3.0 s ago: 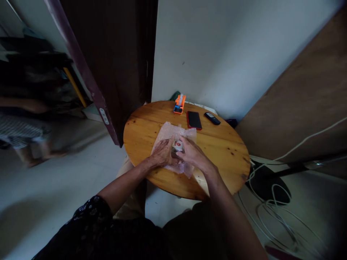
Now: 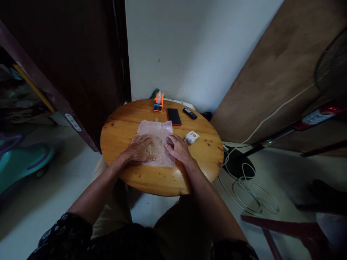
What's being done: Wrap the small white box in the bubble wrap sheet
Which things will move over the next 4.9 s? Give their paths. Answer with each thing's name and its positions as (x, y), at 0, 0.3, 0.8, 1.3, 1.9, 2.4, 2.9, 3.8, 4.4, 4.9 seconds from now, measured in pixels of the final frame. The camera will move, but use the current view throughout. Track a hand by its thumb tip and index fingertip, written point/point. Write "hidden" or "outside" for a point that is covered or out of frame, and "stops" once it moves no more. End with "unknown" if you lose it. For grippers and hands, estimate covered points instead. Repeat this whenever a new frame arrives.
small white box: (192, 137) (192, 137) (189, 137) (170, 132) (164, 137) (162, 139) (157, 141) stops
pink bubble wrap sheet: (155, 144) (154, 143) (153, 143) (152, 144) (152, 143) (154, 145) (153, 144) (152, 143) (152, 141) (157, 136)
left hand: (154, 158)/(153, 139) (160, 157)/(161, 143) (169, 165)/(168, 148) (170, 165)/(167, 148) (172, 165)/(170, 147) (149, 154)/(151, 141) (149, 155)/(151, 140) (147, 157)/(150, 144) (148, 157)/(150, 159) (153, 138)/(152, 138)
right hand: (167, 145)/(166, 136) (167, 145)/(166, 136) (184, 138)/(187, 129) (170, 134)/(171, 124) (164, 135)/(164, 132) (161, 139)/(162, 132) (160, 145)/(156, 132) (160, 146)/(156, 133) (159, 145)/(157, 133) (167, 133)/(163, 129)

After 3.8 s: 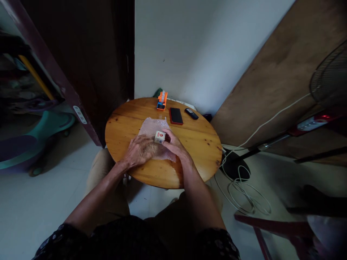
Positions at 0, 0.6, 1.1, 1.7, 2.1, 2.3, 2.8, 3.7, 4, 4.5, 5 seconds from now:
pink bubble wrap sheet: (156, 139) (156, 137) (161, 133) (160, 131) (162, 136) (163, 136) (161, 136) (162, 136) (157, 134) (158, 134) (163, 132)
left hand: (150, 151)/(153, 140) (151, 152)/(153, 154) (156, 134)/(155, 135) (158, 133)/(155, 133) (156, 137)/(155, 136) (158, 136)/(157, 133) (158, 136)/(160, 133) (155, 136)/(156, 130) (139, 132)/(141, 127) (144, 140)/(140, 139) (153, 135)/(151, 136)
right hand: (163, 143)/(160, 129) (162, 142)/(160, 129) (171, 130)/(167, 126) (167, 134)/(169, 136) (165, 136)/(167, 138) (165, 137)/(167, 138) (165, 135)/(167, 138) (157, 142)/(157, 140) stops

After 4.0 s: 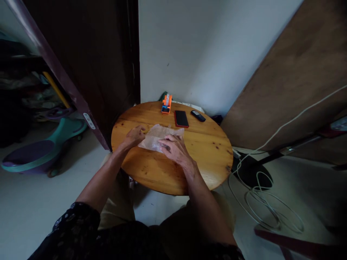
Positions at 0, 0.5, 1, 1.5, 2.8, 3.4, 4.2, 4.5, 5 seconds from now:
pink bubble wrap sheet: (160, 138) (161, 138) (166, 136) (169, 135) (170, 141) (169, 139) (166, 137) stops
left hand: (142, 137)/(145, 132) (147, 144)/(144, 144) (156, 139)/(154, 140) (157, 150)/(161, 149) (161, 151)/(166, 147) stops
right hand: (160, 147)/(157, 142) (160, 147)/(157, 142) (160, 147)/(158, 144) (165, 148)/(162, 134) (176, 146)/(180, 140) (174, 148)/(179, 139) (169, 141)/(172, 135) (169, 142)/(170, 137) (168, 145)/(168, 138)

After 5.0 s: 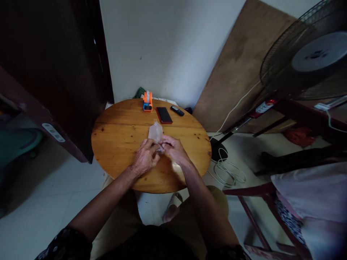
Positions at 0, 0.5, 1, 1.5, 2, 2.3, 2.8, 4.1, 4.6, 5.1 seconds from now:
left hand: (155, 153)/(161, 148) (152, 148)/(156, 147) (158, 145)/(156, 145) stops
right hand: (161, 144)/(158, 137) (158, 146)/(156, 136) (162, 149)/(156, 136) (162, 141)/(156, 143) (157, 131)/(160, 133) (155, 132)/(156, 131) (156, 130)/(156, 130) (161, 127)/(155, 126) (161, 130)/(163, 128) (155, 129)/(158, 127)

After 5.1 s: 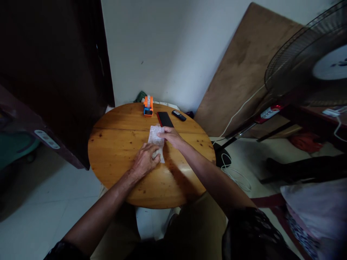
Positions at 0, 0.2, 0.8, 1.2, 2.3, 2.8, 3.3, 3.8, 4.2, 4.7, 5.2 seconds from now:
pink bubble wrap sheet: (157, 142) (157, 142) (155, 149) (155, 153) stops
left hand: (157, 155)/(161, 151) (156, 154)/(157, 149) (155, 152)/(153, 142) (153, 155)/(152, 151) (156, 161)/(157, 150) (155, 161)/(157, 149) (156, 162)/(157, 150) (150, 160)/(159, 149) (153, 157)/(156, 148) stops
right hand: (156, 135)/(158, 133) (158, 138)/(160, 137) (157, 150)/(156, 150) (159, 155)/(155, 155) unknown

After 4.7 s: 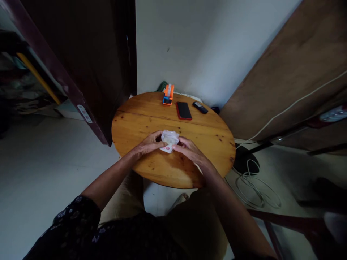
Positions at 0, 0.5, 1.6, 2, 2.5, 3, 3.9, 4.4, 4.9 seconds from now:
left hand: (168, 144)/(170, 135) (168, 143)/(169, 134) (169, 146)/(168, 128) (169, 147)/(169, 129) (169, 144)/(169, 131) (169, 140)/(165, 126) (168, 137)/(164, 126) (168, 142)/(168, 136) (167, 141)/(167, 134)
right hand: (172, 146)/(170, 143) (176, 136)/(173, 131) (172, 137)/(169, 139) (175, 137)/(174, 134) (172, 143)/(171, 134) (171, 132)/(171, 136) (170, 133)/(167, 135) (170, 131)/(167, 132) (169, 136)/(166, 135)

